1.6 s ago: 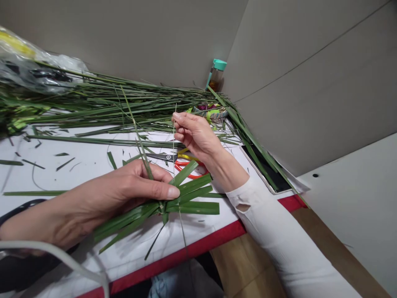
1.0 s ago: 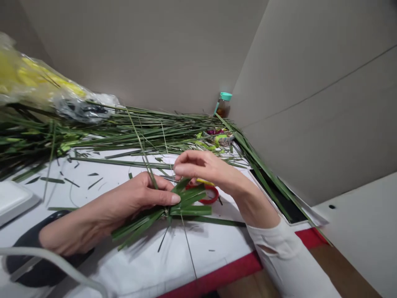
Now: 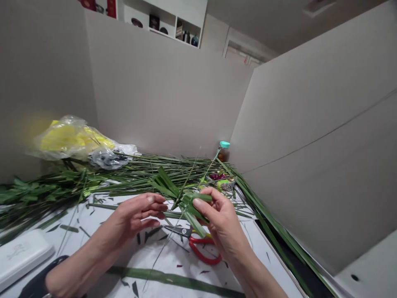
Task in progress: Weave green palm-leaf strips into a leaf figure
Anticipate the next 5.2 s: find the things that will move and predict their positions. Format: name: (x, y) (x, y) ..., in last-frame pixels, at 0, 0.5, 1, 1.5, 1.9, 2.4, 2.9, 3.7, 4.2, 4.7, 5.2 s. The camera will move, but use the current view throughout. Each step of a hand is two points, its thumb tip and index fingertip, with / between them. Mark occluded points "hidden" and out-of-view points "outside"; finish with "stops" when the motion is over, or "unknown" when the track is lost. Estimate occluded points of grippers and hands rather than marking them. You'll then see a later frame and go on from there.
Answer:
woven palm-leaf figure: (180, 201) (167, 212) (163, 212) (158, 212) (156, 213) (164, 224) (167, 232) (169, 232) (165, 232) (160, 231) (153, 219)
thin pale leaf rib strand: (209, 189) (230, 163) (222, 202) (219, 206) (225, 212) (233, 220) hidden hidden (207, 204) hidden hidden
left hand: (160, 194)/(166, 198) (168, 209)/(170, 208) (165, 211)/(165, 214) (166, 209)/(158, 210) (161, 205)/(157, 208) (172, 216)/(166, 220) (176, 225)/(167, 225) (180, 219)/(169, 221) (173, 219)/(169, 220) (169, 219)/(156, 221) (163, 208)/(156, 212)
right hand: (192, 199)/(200, 199) (177, 219)/(186, 224) (179, 212)/(179, 212) (190, 204)/(185, 207) (202, 204)/(191, 204) (198, 208)/(192, 191) (201, 201)/(194, 187) (201, 202)/(191, 191) (205, 204)/(199, 195) (233, 246)/(227, 213) unknown

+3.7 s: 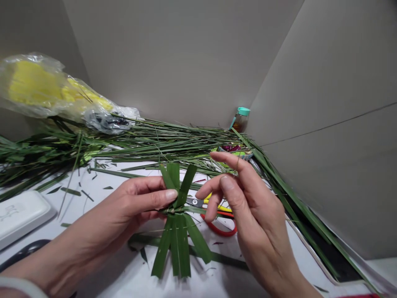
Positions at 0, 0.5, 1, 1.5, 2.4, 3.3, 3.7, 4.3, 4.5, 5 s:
woven palm-leaf figure: (177, 210) (171, 208) (165, 206) (155, 191) (165, 209) (171, 219) (174, 225) stops
thin pale leaf rib strand: hidden (238, 178) hidden hidden hidden (186, 202) (188, 200) hidden hidden hidden
left hand: (192, 195)/(176, 195) (182, 193)/(176, 193) (176, 193)/(159, 193) (168, 178)/(160, 183) (176, 194)/(174, 201) (185, 205)/(185, 201) (191, 212)/(191, 202) (184, 212)/(189, 197) (185, 213)/(190, 197) (190, 211)/(188, 207)
right hand: (223, 174)/(209, 158) (233, 177)/(225, 163) unknown

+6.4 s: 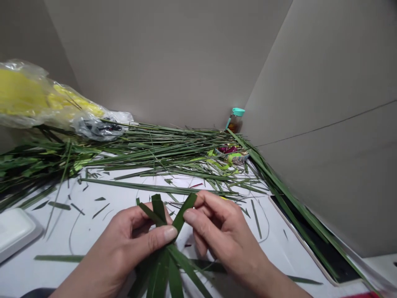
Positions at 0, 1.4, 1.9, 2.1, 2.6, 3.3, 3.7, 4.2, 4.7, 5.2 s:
woven palm-leaf figure: (166, 243) (173, 249) (169, 243) (168, 241) (165, 235) (164, 240) (164, 238) (162, 236) (162, 239) (163, 239)
thin pale leaf rib strand: hidden (233, 188) (232, 206) (231, 205) hidden hidden (206, 193) (176, 217) (176, 224) (177, 224)
right hand: (183, 209)/(198, 230) (214, 185)/(200, 198) (192, 216)/(188, 218) (190, 217)/(187, 220) (229, 185)/(198, 218) (206, 195)/(188, 226) (201, 198)/(187, 202) (201, 232)/(183, 245) (188, 237)/(192, 265) unknown

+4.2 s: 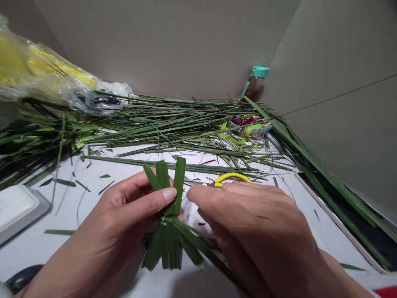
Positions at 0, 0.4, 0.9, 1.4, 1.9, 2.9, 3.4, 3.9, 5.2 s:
woven palm-leaf figure: (167, 219) (168, 221) (170, 221) (170, 221) (170, 219) (167, 231) (168, 232) (173, 234) (178, 236)
thin pale leaf rib strand: (185, 195) (186, 203) (186, 204) (186, 204) (185, 203) hidden hidden hidden hidden
left hand: (185, 194)/(167, 190) (178, 194)/(176, 174) (181, 196)/(175, 172) (176, 177)/(178, 161) (183, 192)/(176, 171) (177, 199)/(178, 163) (180, 201)/(180, 168) (178, 195)/(176, 181) (189, 211)/(194, 171)
right hand: (220, 216)/(195, 231) (202, 219)/(208, 251) unknown

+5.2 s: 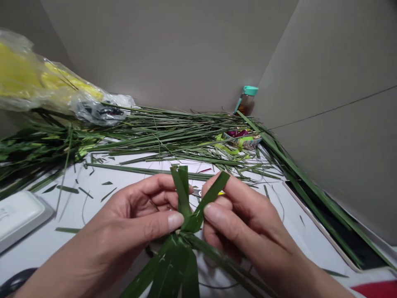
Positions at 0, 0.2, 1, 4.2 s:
left hand: (190, 212)/(194, 179) (190, 192)/(195, 171) (180, 210)/(175, 191) (177, 195)/(179, 185)
right hand: (201, 206)/(214, 225) (202, 213)/(211, 227) (202, 223)/(212, 229) (198, 223)/(203, 232)

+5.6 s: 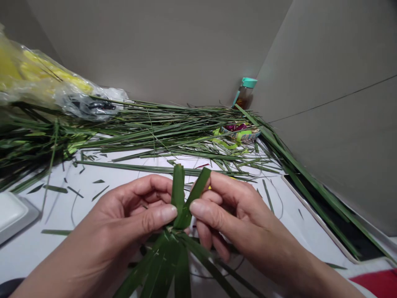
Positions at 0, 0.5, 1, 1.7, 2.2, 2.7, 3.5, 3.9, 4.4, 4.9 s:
woven palm-leaf figure: (174, 231) (174, 227) (165, 219) (175, 229) (174, 228) (172, 235) (172, 245) (176, 238) (180, 236) (181, 232)
left hand: (181, 207)/(181, 192) (182, 207)/(178, 185) (179, 192)/(168, 176) (180, 205)/(179, 181) (180, 202)/(182, 181) (182, 208)/(176, 212) (186, 194)/(184, 185) (180, 206)/(173, 203) (182, 211)/(177, 208) (183, 204)/(184, 191)
right hand: (186, 205)/(193, 217) (187, 203)/(177, 175) (196, 189)/(195, 180) (185, 206)/(191, 222) (188, 207)/(183, 219) (180, 218)/(188, 234) (190, 227)/(198, 244) (196, 216)/(210, 235) (194, 215)/(203, 228) (196, 216)/(201, 226)

